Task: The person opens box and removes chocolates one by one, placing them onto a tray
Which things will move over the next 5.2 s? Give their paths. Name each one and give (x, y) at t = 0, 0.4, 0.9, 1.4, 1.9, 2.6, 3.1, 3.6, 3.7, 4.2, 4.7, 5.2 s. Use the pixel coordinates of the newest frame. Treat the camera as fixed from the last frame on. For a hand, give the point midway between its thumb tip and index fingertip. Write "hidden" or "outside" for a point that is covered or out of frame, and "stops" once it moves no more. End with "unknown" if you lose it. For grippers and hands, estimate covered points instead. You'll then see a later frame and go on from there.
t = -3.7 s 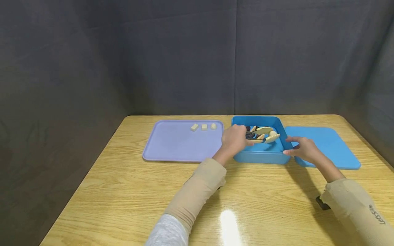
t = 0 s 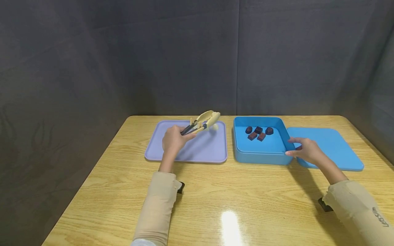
cream-tipped tongs: (198, 124) (193, 125) (187, 127) (181, 128) (177, 130) (174, 133) (175, 134) (175, 134) (174, 133) (172, 132) (176, 128) (184, 128)
left hand: (194, 134) (190, 134) (184, 134) (178, 136) (174, 137) (173, 142) (173, 143) (172, 144) (172, 143) (171, 141) (173, 139) (180, 140)

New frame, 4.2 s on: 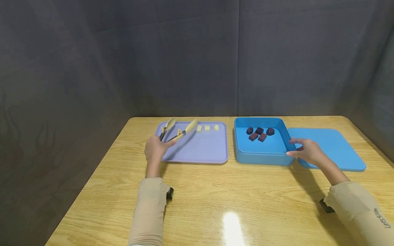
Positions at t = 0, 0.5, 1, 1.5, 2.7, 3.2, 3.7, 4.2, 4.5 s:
cream-tipped tongs: (174, 133) (178, 129) (185, 129) (194, 130) (212, 131) (220, 132) (226, 133) (231, 135) (235, 136)
left hand: (172, 142) (174, 140) (181, 141) (188, 141) (203, 142) (211, 140) (216, 141) (221, 143) (226, 143)

